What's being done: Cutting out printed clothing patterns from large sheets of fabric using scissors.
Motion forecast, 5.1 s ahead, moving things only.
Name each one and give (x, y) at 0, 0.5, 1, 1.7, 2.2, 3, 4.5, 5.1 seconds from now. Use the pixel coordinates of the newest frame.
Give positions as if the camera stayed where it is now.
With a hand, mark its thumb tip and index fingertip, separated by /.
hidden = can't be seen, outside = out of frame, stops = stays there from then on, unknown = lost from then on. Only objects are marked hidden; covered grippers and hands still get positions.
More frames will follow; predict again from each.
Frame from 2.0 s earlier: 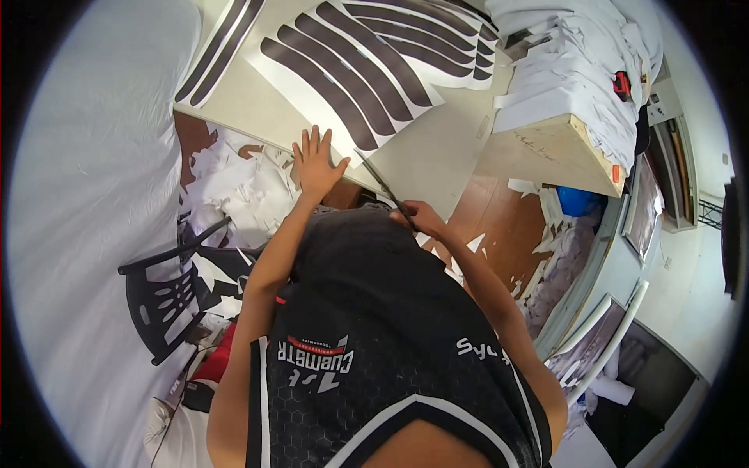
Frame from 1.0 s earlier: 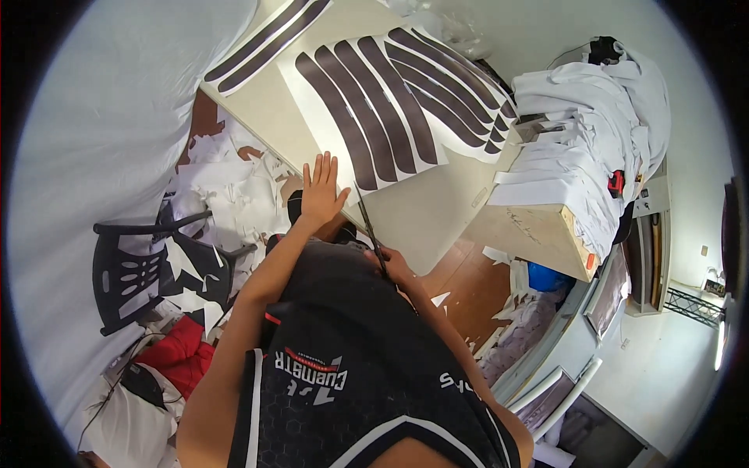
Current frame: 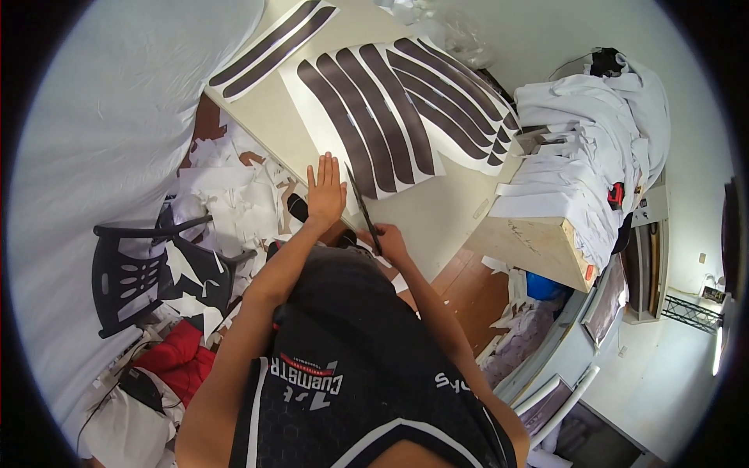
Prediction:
large black-handled scissors: (365, 213) (346, 166) (325, 128) (338, 124) (322, 108) (294, 96) (385, 235) (391, 238)
white sheet with four dark curved strips: (360, 122) (358, 115) (352, 114) (349, 104) (340, 95) (348, 91) (375, 107) (375, 107)
long white offcut strip: hidden hidden (321, 155) (326, 143) (319, 134) (311, 140) (348, 192) hidden
left hand: (342, 183)/(333, 158) (340, 186)/(331, 159) (337, 184)/(326, 158) (296, 108)/(281, 92) (291, 102)/(276, 86) (291, 106)/(277, 88) (352, 177)/(340, 167) (310, 199)/(305, 178)
right hand: (359, 231)/(369, 242) (341, 183)/(357, 195) (318, 140)/(335, 151) (328, 132)/(348, 137) (313, 115)/(332, 121) (289, 111)/(304, 122) (383, 258)/(387, 272) (386, 259)/(394, 275)

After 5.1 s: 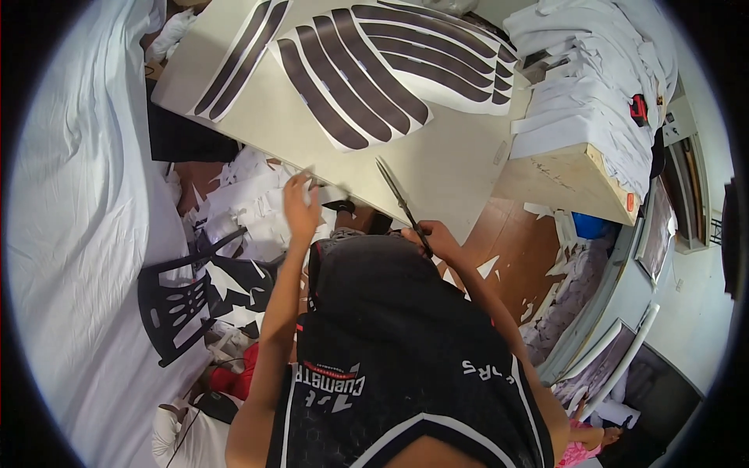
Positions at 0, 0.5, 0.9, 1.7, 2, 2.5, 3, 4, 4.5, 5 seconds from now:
large black-handled scissors: (404, 206) (385, 200) (386, 192) (382, 196) (377, 196) (378, 198) (405, 202) (379, 180) (449, 191) (449, 209)
white sheet with four dark curved strips: (349, 80) (349, 84) (353, 84) (348, 89) (351, 94) (349, 85) (335, 72) (235, 24) (235, 24) hidden
white sheet with four dark curved strips: (429, 54) (429, 54) (429, 54) (429, 54) (429, 54) (429, 54) (429, 54) (429, 54) (412, 66) (382, 73)
small white offcut scrap: hidden hidden hidden (351, 174) (350, 178) (344, 204) hidden hidden hidden hidden
left hand: (314, 188)/(303, 171) (347, 175)/(347, 162) (347, 163)/(344, 164) (348, 168)/(353, 179) (350, 176)/(353, 184) (339, 189)/(328, 197) (301, 111)/(298, 113) (243, 70)/(233, 65) (372, 94)/(376, 81) (366, 130)/(368, 108)
right hand: (402, 230)/(418, 243) (383, 220)/(397, 231) (384, 212)/(401, 221) (381, 217)/(399, 223) (374, 215)/(395, 224) (380, 225)/(400, 227) (402, 229)/(418, 238) (362, 207)/(382, 220) (434, 218)/(448, 231) (449, 234)/(460, 242)

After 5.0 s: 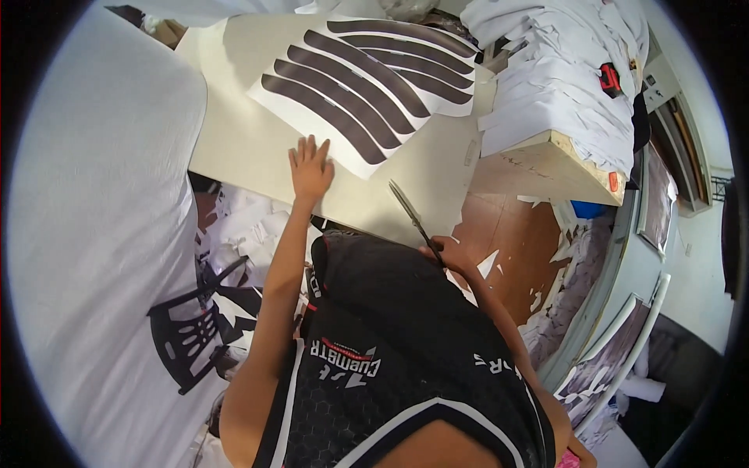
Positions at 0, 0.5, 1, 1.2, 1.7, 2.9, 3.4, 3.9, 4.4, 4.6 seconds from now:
large black-handled scissors: (418, 225) (372, 218) (367, 221) (363, 217) (351, 212) (274, 135) (238, 111) (334, 184) (326, 208) (321, 206)
white sheet with four dark curved strips: (339, 99) (320, 121) (324, 122) (317, 119) (318, 122) (294, 103) (287, 81) (306, 93) (280, 106) (268, 101)
long white offcut strip: hidden hidden hidden hidden hidden (279, 152) (282, 155) (231, 145) hidden hidden
left hand: (328, 162)/(326, 140) (323, 183)/(309, 166) (323, 183)/(309, 167) (320, 180)/(305, 164) (316, 183)/(300, 169) (314, 183)/(296, 168) (302, 193)/(292, 173) (293, 131)/(291, 98) (249, 144)/(256, 125) (245, 137)/(249, 119)
right hand: (419, 250)/(433, 255) (370, 241)/(388, 246) (368, 245)/(386, 247) (365, 243)/(386, 242) (351, 236)/(368, 242) (278, 155)/(302, 157) (234, 128)/(255, 133) (318, 201)/(331, 216) (313, 229)/(324, 249) (307, 228)/(320, 245)

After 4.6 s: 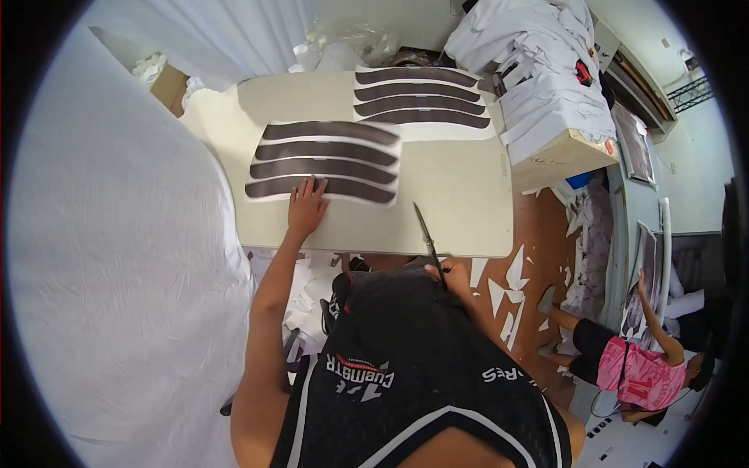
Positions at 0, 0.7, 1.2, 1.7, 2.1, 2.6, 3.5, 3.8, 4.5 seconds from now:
large black-handled scissors: (429, 245) (436, 239) (491, 234) (489, 220) (468, 217) (461, 217) (399, 171) (398, 172) (437, 188)
white sheet with four dark curved strips: (324, 163) (210, 175) stops
white sheet with four dark curved strips: (421, 102) (421, 102) (421, 120) (394, 138) (400, 146) (398, 142) (374, 123) (353, 117) (341, 127)
long white offcut strip: hidden hidden hidden hidden hidden hidden (387, 178) (377, 172) (375, 166)
left hand: (327, 201)/(327, 181) (290, 148)/(277, 149) (431, 165)/(430, 147) (442, 181)/(423, 165) (433, 195)/(418, 182) (430, 200)/(414, 188) (429, 202)/(413, 190) (406, 194)/(385, 189) (330, 167)/(313, 175)
right hand: (426, 268)/(438, 279) (434, 265)/(450, 275) (490, 260)/(496, 264) (497, 236)/(504, 242) (479, 237)/(490, 238) (468, 235)/(481, 237) (408, 187)/(425, 188) (406, 187)/(424, 186) (452, 205)/(470, 202)

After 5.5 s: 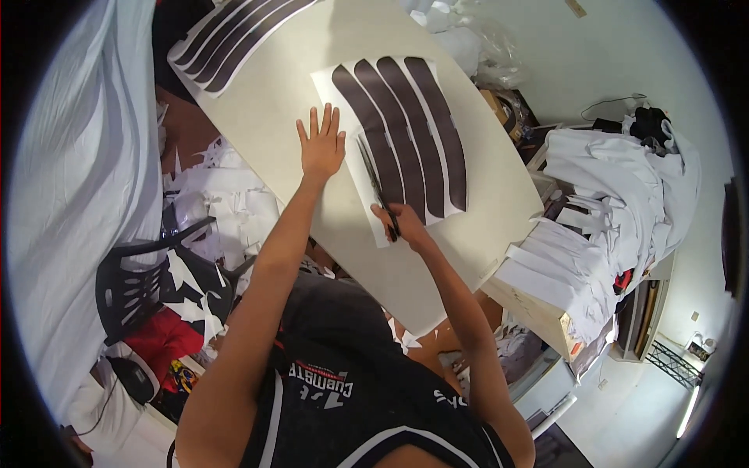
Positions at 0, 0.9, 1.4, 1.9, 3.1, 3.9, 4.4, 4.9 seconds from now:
large black-handled scissors: (378, 190) (369, 169) (340, 122) (355, 220) (485, 351) (524, 371) (554, 386) (574, 372)
long white offcut strip: (360, 181) (358, 182) (346, 174) (308, 200) (434, 304) hidden hidden hidden
left hand: (342, 132)/(336, 108) (345, 140)/(339, 115) (335, 142)/(330, 114) (276, 171)/(269, 171) (463, 315)/(469, 296) (540, 370)/(536, 368) (587, 367)/(581, 368) (603, 338)/(600, 328)
right hand: (372, 207)/(386, 225) (360, 188)/(376, 203) (332, 137)/(346, 157) (337, 241)/(353, 262) (471, 371)/(468, 368) (513, 378)/(508, 379) (551, 387)/(545, 391) (575, 369)/(571, 370)

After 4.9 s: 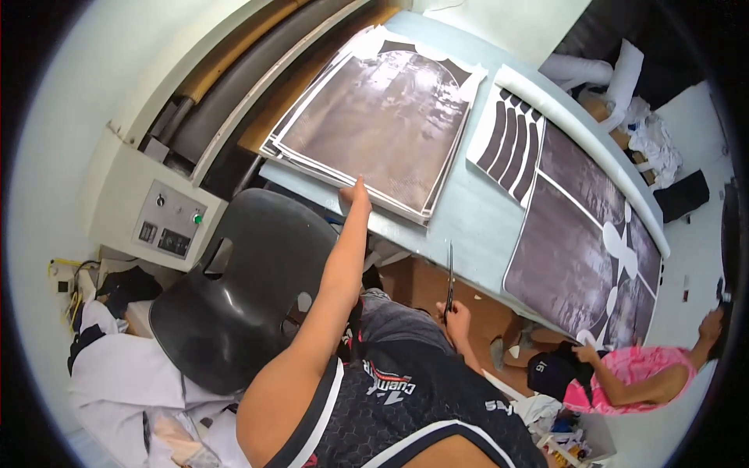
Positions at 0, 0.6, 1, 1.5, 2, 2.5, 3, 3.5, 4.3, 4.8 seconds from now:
large black-handled scissors: (451, 284) (437, 242) (450, 235) (457, 171) (448, 156) (469, 151) (465, 215) (507, 143) (493, 74) (514, 30)
stack of large printed jersey sheets: (377, 123) (370, 117) (384, 115) (379, 112) (372, 109) (390, 101) (377, 107) (387, 92) (394, 109) (418, 117)
left hand: (361, 171)/(346, 183) (345, 169)/(341, 172) (347, 163)/(338, 169) (328, 164)/(348, 154) (378, 139)/(380, 132) (376, 144)/(379, 131) (355, 197)/(363, 186) (363, 176)/(365, 165) (401, 178)/(387, 172) (395, 281)/(375, 271)
right hand: (439, 303)/(442, 308) (426, 254)/(426, 263) (433, 244)/(435, 254) (436, 183)/(444, 194) (435, 173)/(437, 175) (454, 164)/(456, 168) (448, 229)/(458, 241) (487, 143)/(494, 153) (479, 77)/(483, 82) (493, 45)/(498, 46)

